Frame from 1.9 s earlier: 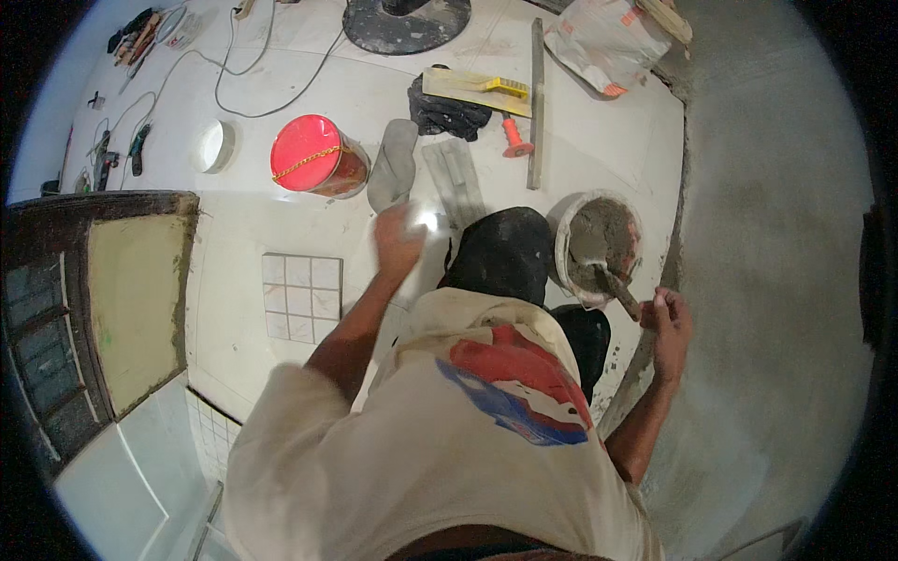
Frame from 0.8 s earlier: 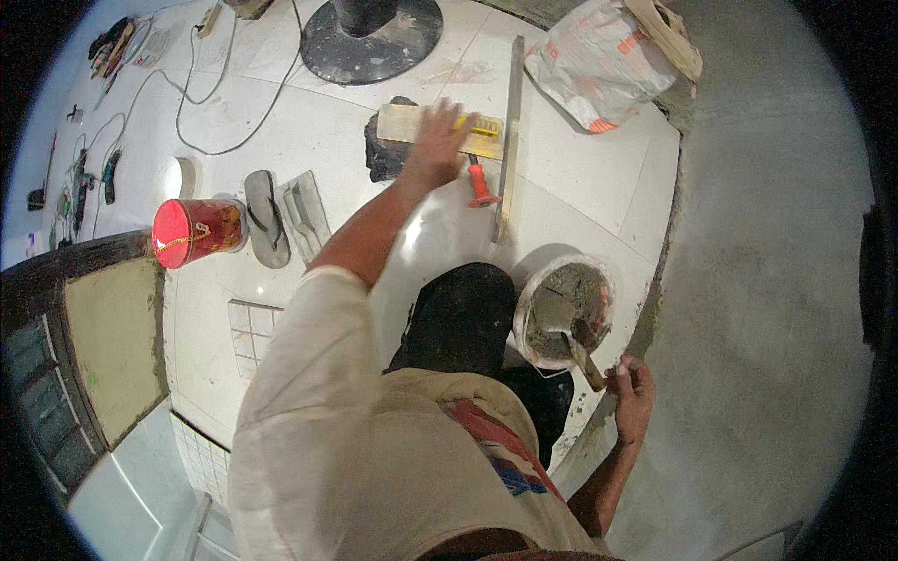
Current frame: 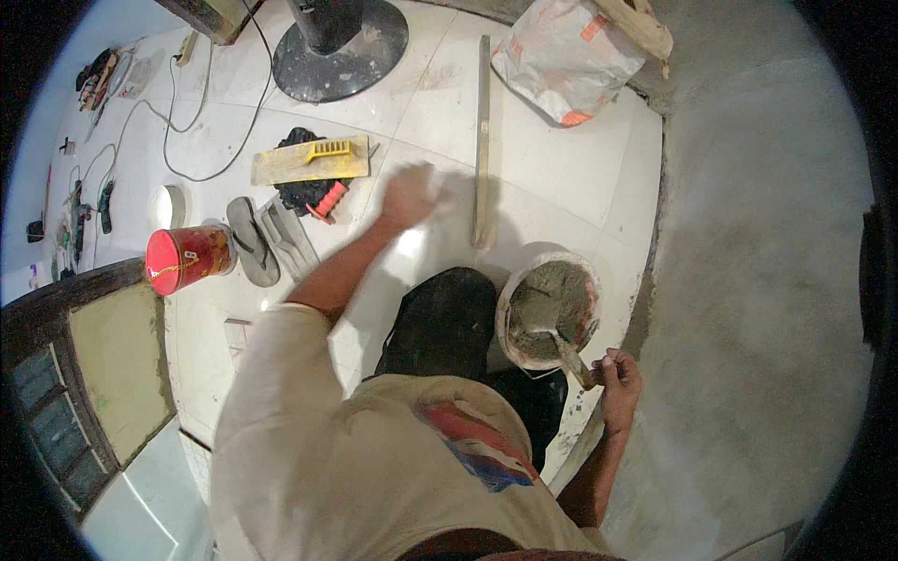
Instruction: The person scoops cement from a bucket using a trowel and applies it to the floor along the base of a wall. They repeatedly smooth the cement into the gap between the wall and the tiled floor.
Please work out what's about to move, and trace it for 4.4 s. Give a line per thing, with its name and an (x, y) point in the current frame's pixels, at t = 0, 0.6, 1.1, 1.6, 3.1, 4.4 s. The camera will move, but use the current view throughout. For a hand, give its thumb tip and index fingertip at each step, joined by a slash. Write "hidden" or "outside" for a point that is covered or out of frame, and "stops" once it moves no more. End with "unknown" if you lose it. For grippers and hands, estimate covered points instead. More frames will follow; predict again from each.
wooden-handled pointed trowel: (560, 344) (560, 344) (560, 344) (560, 344) (548, 158) (523, 188)
cement bucket: (549, 310) (549, 310) (541, 304) (522, 168) (518, 156) (515, 159)
long wooden stick: (484, 140) (384, 108) (387, 115) stops
left hand: (446, 199)/(427, 167) (361, 185)/(353, 175) (517, 289)/(507, 262) (481, 134)/(487, 131) (461, 119)/(468, 122) (449, 116)/(467, 117)
right hand: (607, 359)/(607, 353) (593, 330)/(606, 329) (578, 316)/(577, 325) (565, 194)/(573, 203) (554, 166)/(556, 167) (549, 199)/(551, 204)

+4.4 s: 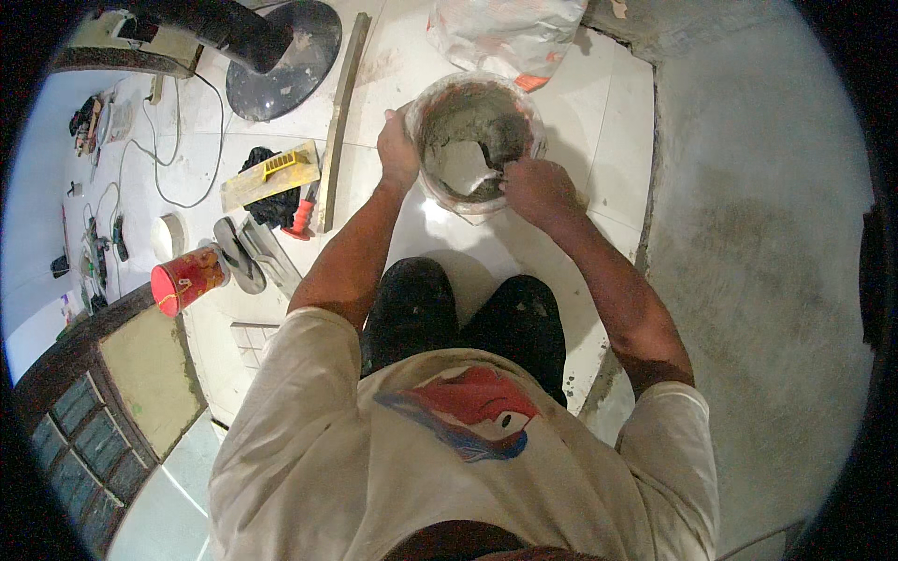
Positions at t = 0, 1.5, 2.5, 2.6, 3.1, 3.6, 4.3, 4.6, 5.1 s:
wooden-handled pointed trowel: (484, 173) (624, 309) (639, 275) (643, 276) (635, 298) (630, 321) (636, 295) (619, 290) (611, 284)
left hand: (392, 109)/(418, 104) (373, 202)/(351, 193) (378, 206)/(367, 184) (371, 202)/(366, 182) (415, 194)/(377, 175) (416, 198)/(374, 177) (412, 194)/(377, 176) (404, 197)/(370, 182) (378, 197)/(364, 182)
right hand: (511, 184)/(517, 187) (618, 308)/(613, 311) (630, 279)/(629, 290) (633, 276)/(634, 288) (625, 296)/(619, 306) (616, 319)/(612, 329) (624, 296)/(622, 304) (621, 288)/(608, 292) (617, 281)/(602, 280)

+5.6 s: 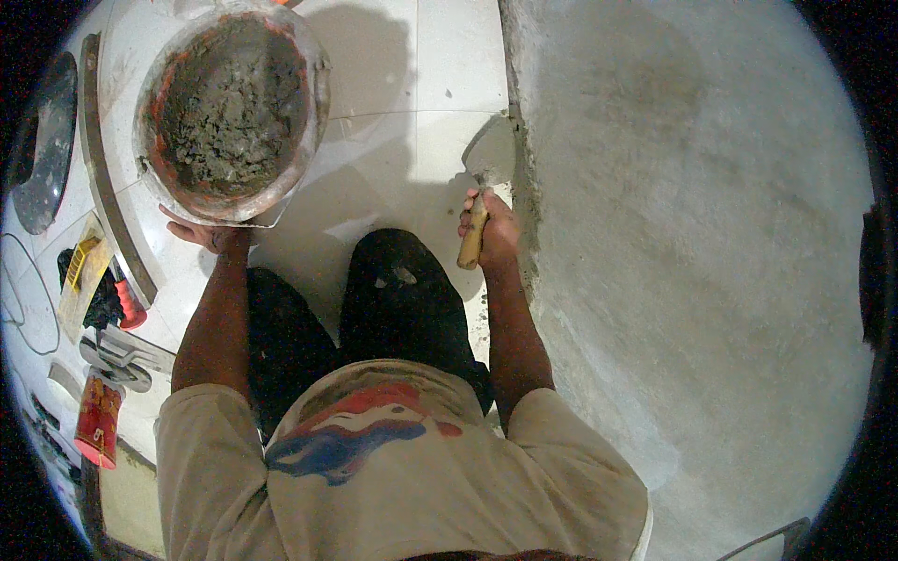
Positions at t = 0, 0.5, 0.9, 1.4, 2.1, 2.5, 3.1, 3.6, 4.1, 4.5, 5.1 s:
wooden-handled pointed trowel: (484, 182) (515, 176) (516, 183) (514, 178) (528, 202) (536, 192) (548, 239) (296, 121) (269, 144) (296, 159) (511, 151)
left hand: (182, 223)/(175, 200) (184, 218)/(175, 199) (203, 202)/(179, 189) (213, 199)/(176, 194) (186, 216)/(174, 201) (207, 199)/(174, 205) (248, 180)/(192, 170) (248, 168)/(187, 165) (244, 172)/(186, 168) (235, 177)/(182, 182) (239, 186)/(189, 184)
right hand: (492, 191)/(472, 194) (503, 189)/(501, 195) (499, 197)/(505, 199) (497, 189)/(504, 196) (513, 208)/(512, 215) (519, 204)/(520, 213) (536, 256)/(533, 262) (344, 104)/(348, 94) (318, 127)/(316, 116) (345, 170)/(340, 142) (497, 169)/(497, 174)

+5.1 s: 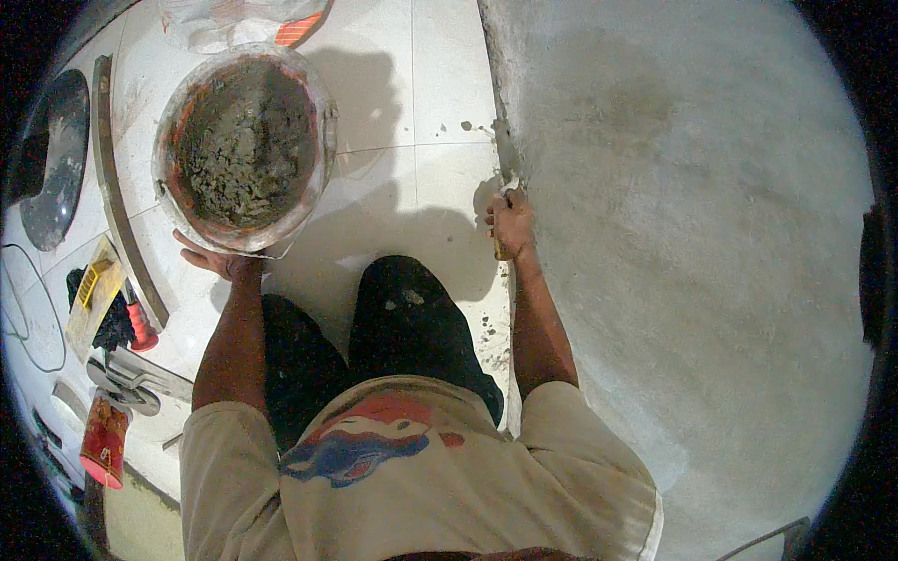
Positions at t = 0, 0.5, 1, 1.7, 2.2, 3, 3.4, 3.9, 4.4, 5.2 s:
wooden-handled pointed trowel: (508, 180) (512, 198) (513, 186) (516, 202) (488, 188) (486, 188) (494, 182) (507, 190) (495, 191) (532, 187)
left hand: (250, 217)/(201, 213) (244, 220)/(196, 220) (244, 223)/(198, 222) (236, 226)/(194, 209) (231, 269)/(211, 247) (208, 316)/(243, 286) (210, 314)/(248, 281) (213, 313)/(250, 281) (213, 314)/(249, 282) (217, 294)/(237, 257)
right hand: (496, 198)/(495, 202) (504, 211)/(500, 218) (506, 199)/(502, 206) (502, 216)/(500, 220) (481, 207)/(480, 212) (486, 194)/(473, 195) (481, 190)/(478, 196) (495, 199)/(493, 206) (483, 206)/(485, 214) (519, 216)/(523, 203)

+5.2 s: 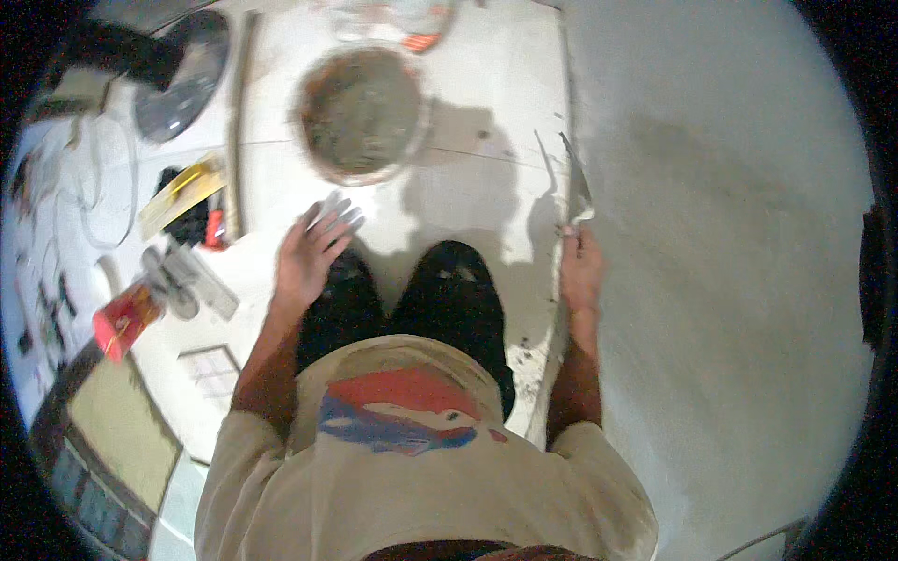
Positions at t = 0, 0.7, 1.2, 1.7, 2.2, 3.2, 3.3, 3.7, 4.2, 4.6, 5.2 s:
wooden-handled pointed trowel: (579, 208) (386, 142) (371, 145) (540, 202) (570, 197) (580, 175) (585, 170) (576, 207) (573, 220) (573, 205) (464, 116)
left hand: (297, 218)/(321, 202) (341, 179)/(316, 164) (338, 180)/(316, 166) (318, 169)/(288, 148) (314, 173)/(281, 156) (327, 167)/(288, 147) (328, 166)/(290, 145) (327, 166)/(290, 145) (324, 166)/(288, 145) (329, 166)/(290, 145) (333, 174)/(289, 141)
right hand: (564, 229)/(571, 222) (405, 148)/(411, 146) (400, 174)/(407, 164) (520, 218)/(530, 221) (562, 205)/(559, 213) (569, 183)/(569, 199) (568, 179)/(566, 194) (563, 212)/(564, 220) (560, 225)/(558, 237) (562, 216)/(563, 230) (492, 139)/(507, 127)

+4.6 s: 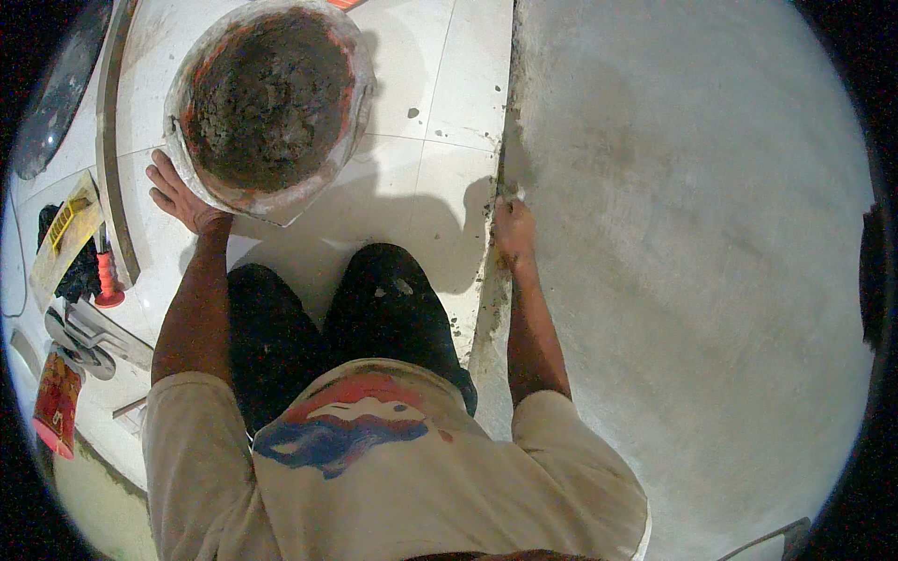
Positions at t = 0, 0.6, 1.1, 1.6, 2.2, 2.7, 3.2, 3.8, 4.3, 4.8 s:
wooden-handled pointed trowel: (511, 188) (413, 105) (290, 134) (272, 125) (440, 130) (509, 141) (502, 140) (517, 108) (512, 126) (515, 132)
left hand: (227, 158)/(179, 140) (232, 165)/(177, 137) (240, 157)/(180, 133) (242, 153)/(180, 134) (216, 160)/(179, 143) (218, 164)/(176, 149) (217, 163)/(177, 146) (221, 162)/(180, 146) (218, 165)/(179, 150) (210, 167)/(172, 153)
right hand: (499, 200)/(497, 212) (454, 142)/(467, 122) (331, 146)/(338, 139) (308, 141)/(320, 129) (432, 174)/(442, 171) (498, 152)/(495, 161) (487, 158)/(489, 165) (506, 115)/(501, 128) (501, 134)/(496, 148) (501, 144)/(505, 154)

